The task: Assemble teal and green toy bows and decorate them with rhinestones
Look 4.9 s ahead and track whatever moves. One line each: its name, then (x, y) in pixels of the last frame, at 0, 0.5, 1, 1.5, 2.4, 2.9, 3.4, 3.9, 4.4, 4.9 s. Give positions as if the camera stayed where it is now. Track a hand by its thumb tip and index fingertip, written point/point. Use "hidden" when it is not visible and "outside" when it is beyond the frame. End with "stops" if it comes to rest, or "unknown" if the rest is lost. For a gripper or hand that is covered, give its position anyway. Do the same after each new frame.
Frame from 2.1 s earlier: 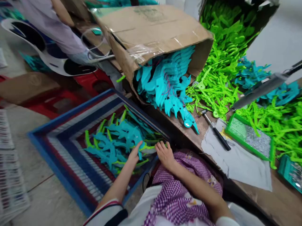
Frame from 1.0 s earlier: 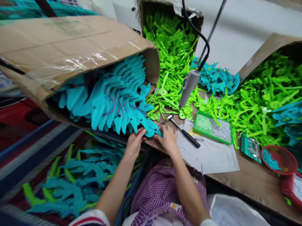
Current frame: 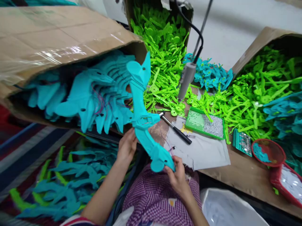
teal toy bow half-shell: (141, 116) (148, 100) (223, 132) (203, 116) (204, 113) (209, 115) (209, 113) (207, 115) (212, 114) (218, 116)
thin LED light wire: (170, 149) (178, 145) hidden hidden (192, 140) stops
right hand: (169, 167)/(172, 159) (178, 164)/(179, 156) (214, 144)/(212, 142) (222, 133)/(222, 128) (247, 151)/(245, 149) (243, 145)/(241, 146) unknown

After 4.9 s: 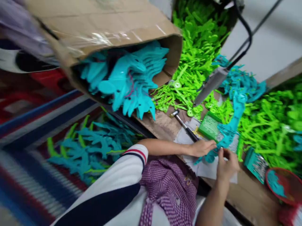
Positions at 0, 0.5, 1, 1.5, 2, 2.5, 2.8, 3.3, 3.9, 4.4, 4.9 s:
teal toy bow half-shell: (232, 126) (217, 125) (216, 123) (224, 131) (226, 130) (224, 131) (221, 131) (223, 131) (223, 131) (243, 136) hidden
right hand: (222, 150)/(223, 149) (217, 144)/(214, 144) (226, 151)/(224, 149) (224, 151)/(222, 147) (224, 152)/(223, 149) (226, 158)/(228, 151) (255, 165)/(253, 164) (238, 157)/(236, 154) (220, 152)/(217, 146) (234, 156)/(231, 150) unknown

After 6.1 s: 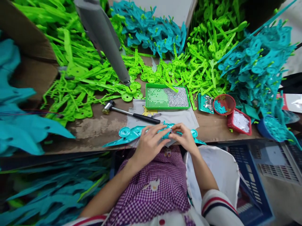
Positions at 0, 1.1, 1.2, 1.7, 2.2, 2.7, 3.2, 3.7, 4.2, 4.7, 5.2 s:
thin LED light wire: hidden (154, 157) (153, 157) (158, 146) (140, 151) (144, 151) (148, 152) (170, 141) hidden hidden hidden
left hand: (166, 137)/(168, 129) (169, 135)/(170, 134) (170, 136)/(170, 135) (151, 149)/(156, 145) (120, 169)/(127, 158) (149, 154)/(155, 147) (137, 146)/(138, 143) (156, 140)/(156, 133) (163, 133)/(164, 133) stops
right hand: (169, 136)/(171, 131) (173, 135)/(173, 135) (173, 135)/(174, 135) (182, 139)/(181, 137) (194, 137)/(191, 135) (151, 156)/(148, 136) (157, 154)/(154, 154) (180, 131)/(178, 134) (180, 137)/(179, 139) (179, 137)/(180, 139) (176, 138)/(176, 139)

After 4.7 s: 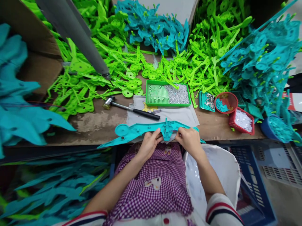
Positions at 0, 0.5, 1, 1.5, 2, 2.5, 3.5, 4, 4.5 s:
left hand: (162, 130)/(164, 130) (162, 130)/(165, 129) (162, 131)/(165, 130) (162, 131)/(166, 130) (162, 136)/(163, 133) (158, 126)/(158, 129) (155, 123)/(155, 125) (155, 123)/(156, 125) (154, 120)/(154, 121)
right hand: (179, 133)/(179, 136) (175, 134)/(175, 136) (175, 132)/(174, 134) (171, 133)/(172, 136) (170, 130)/(170, 132) (170, 130)/(171, 125) (172, 134)/(169, 133) (173, 136)/(170, 135) (176, 136)/(166, 128)

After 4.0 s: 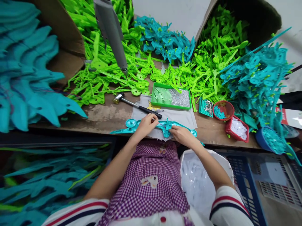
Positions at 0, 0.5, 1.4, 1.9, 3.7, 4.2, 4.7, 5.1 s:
thin LED light wire: (163, 126) (161, 124) (135, 130) (132, 133) (158, 122) (141, 122) (136, 121) (139, 123)
left hand: (158, 120)/(157, 122) (157, 117)/(156, 119) (112, 112)/(111, 114) (115, 121)/(113, 121) (102, 117)/(103, 112) unknown
right hand: (172, 134)/(169, 134) (174, 135)/(167, 126) (159, 144)/(156, 138) (138, 146)/(139, 143) (225, 117)/(223, 119) (173, 130)/(172, 127) (171, 119)/(171, 120) (178, 123)/(178, 124)

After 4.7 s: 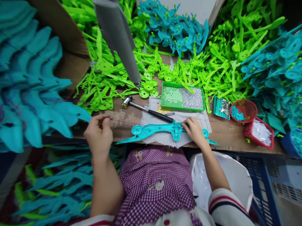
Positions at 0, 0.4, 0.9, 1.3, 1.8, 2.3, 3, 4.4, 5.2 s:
teal toy bow half-shell: (170, 128) (178, 131) (177, 130) (175, 131) stops
thin LED light wire: (146, 127) (150, 129) (147, 131) (144, 131) (139, 131) (139, 130) (138, 129) (138, 132) (137, 132)
right hand: (183, 124)/(183, 125) (190, 128)/(190, 128) (190, 128)/(191, 129) (187, 119)/(188, 114) (157, 104)/(157, 103) (149, 90)/(150, 84) (131, 108)/(125, 96) (145, 87)/(147, 87) (151, 84)/(148, 79)

